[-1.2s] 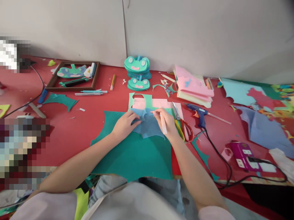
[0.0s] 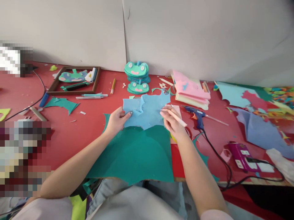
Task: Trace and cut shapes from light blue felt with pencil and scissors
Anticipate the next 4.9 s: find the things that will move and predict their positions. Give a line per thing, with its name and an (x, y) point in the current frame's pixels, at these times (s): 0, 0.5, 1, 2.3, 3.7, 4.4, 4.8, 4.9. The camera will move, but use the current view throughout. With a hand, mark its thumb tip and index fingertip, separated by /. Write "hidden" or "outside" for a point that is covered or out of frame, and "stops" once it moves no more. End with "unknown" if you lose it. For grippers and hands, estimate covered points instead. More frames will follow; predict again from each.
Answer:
light blue felt piece: (145, 111) (150, 116) (147, 116) (145, 126) (143, 129) (144, 126) (148, 117) (146, 119)
pale pink pencil: (176, 117) (181, 117) (171, 118) (161, 127) (161, 127) (163, 125) (167, 122) (166, 123)
left hand: (132, 112)/(131, 111) (133, 119)/(137, 117) (130, 111)/(126, 100) (140, 124)/(140, 112) (137, 121)/(133, 121) (125, 108)/(127, 113) (119, 104)/(116, 96) (129, 110)/(127, 104)
right hand: (163, 112)/(165, 110) (167, 111)/(171, 110) (160, 115)/(165, 112) (150, 120)/(157, 122) (153, 121)/(157, 123) (154, 119)/(160, 121) (160, 114)/(165, 117) (159, 114)/(164, 118)

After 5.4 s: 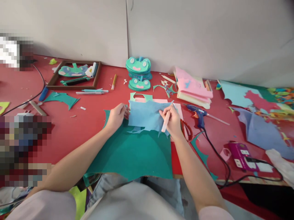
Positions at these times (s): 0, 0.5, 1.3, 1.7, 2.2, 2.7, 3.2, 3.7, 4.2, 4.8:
light blue felt piece: (147, 116) (148, 115) (147, 116) (148, 111) (151, 107) (148, 116) (147, 117) stops
pale pink pencil: (166, 120) (170, 118) (168, 120) (172, 121) (171, 117) (164, 119) (161, 119) (159, 119) (159, 120) (160, 118)
left hand: (126, 105)/(127, 111) (123, 102)/(119, 91) (136, 114)/(136, 111) (132, 110)/(132, 111) (136, 116)/(137, 116) (138, 121)/(133, 125) (137, 122)/(131, 124) (133, 119)/(131, 116) (130, 109)/(130, 112) (134, 122)/(135, 113)
right hand: (160, 111)/(165, 115) (162, 110)/(166, 113) (160, 111)/(166, 115) (164, 111)/(171, 115) (162, 112)/(171, 111) (157, 117)/(164, 116) (156, 117)/(162, 117) (155, 117)/(160, 117) stops

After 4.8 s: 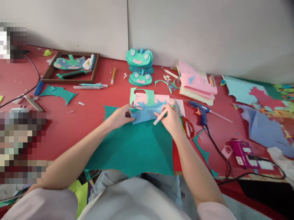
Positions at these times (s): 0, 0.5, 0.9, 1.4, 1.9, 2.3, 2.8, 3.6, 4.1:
light blue felt piece: (147, 113) (147, 112) (146, 112) (147, 113) (147, 113) (147, 114) (146, 113) (145, 113) (150, 108)
pale pink pencil: (162, 115) (159, 117) (159, 117) (162, 118) (161, 116) (161, 116) (160, 117) (152, 120) (163, 114)
left hand: (135, 119)/(136, 109) (140, 126)/(148, 120) (152, 142)/(150, 121) (150, 139)/(154, 128) (152, 138)/(154, 126) (152, 138)/(151, 123) (153, 139)/(150, 122) (139, 128)/(146, 121) (144, 121)/(147, 117)
right hand: (155, 113)/(162, 112) (156, 115)/(158, 114) (155, 115)/(158, 114) (160, 117)/(160, 116) (157, 114)/(162, 115) (157, 114)/(161, 114) (157, 115)/(159, 114) (147, 115)/(148, 107) (157, 109)/(165, 112)

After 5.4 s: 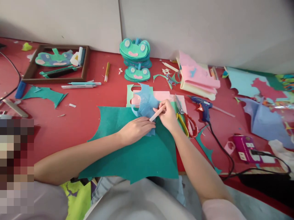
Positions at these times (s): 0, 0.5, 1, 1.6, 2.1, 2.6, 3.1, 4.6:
pale pink pencil: (158, 112) (159, 117) (161, 112) (158, 113) (188, 122) (194, 126) (171, 125) (160, 120)
left hand: (151, 129)/(156, 128) (150, 132)/(155, 126) (152, 155)/(155, 153) (149, 124)/(151, 117) (149, 125)/(151, 117) (148, 125)/(151, 118) (147, 125)/(147, 118) (147, 126)/(146, 116)
right hand: (153, 108)/(161, 109) (155, 110)/(162, 111) (153, 106)/(164, 107) (149, 107)/(158, 108) (179, 121)/(185, 120) (186, 123)/(191, 124) (164, 118)/(170, 120) (151, 112)/(154, 112)

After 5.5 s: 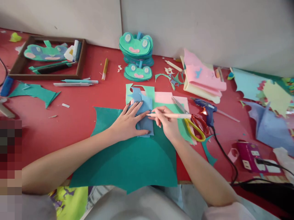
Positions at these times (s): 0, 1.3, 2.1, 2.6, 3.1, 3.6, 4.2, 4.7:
pale pink pencil: (170, 116) (168, 119) (167, 120) (167, 119) (166, 120) (166, 120) (168, 121) (171, 121)
right hand: (157, 110)/(153, 114) (151, 116)/(155, 122) (150, 116)/(155, 124) (149, 117)/(155, 125) (150, 116)/(154, 124) (148, 117)/(153, 124) (152, 115)/(156, 123) (154, 114)/(159, 123)

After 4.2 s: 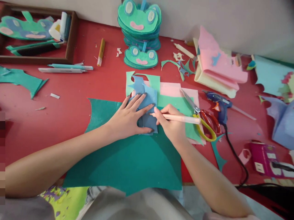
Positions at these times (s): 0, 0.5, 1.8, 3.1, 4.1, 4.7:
light blue felt piece: (146, 104) (146, 104) hidden (147, 104) hidden (147, 118)
pale pink pencil: (176, 117) (180, 117) (184, 116) (181, 119) (170, 30) (180, 27)
right hand: (156, 110)/(160, 119) (159, 109)/(165, 120) (163, 110)/(169, 120) (159, 114)/(168, 124) (162, 34)/(165, 50) (79, 45)/(88, 54)

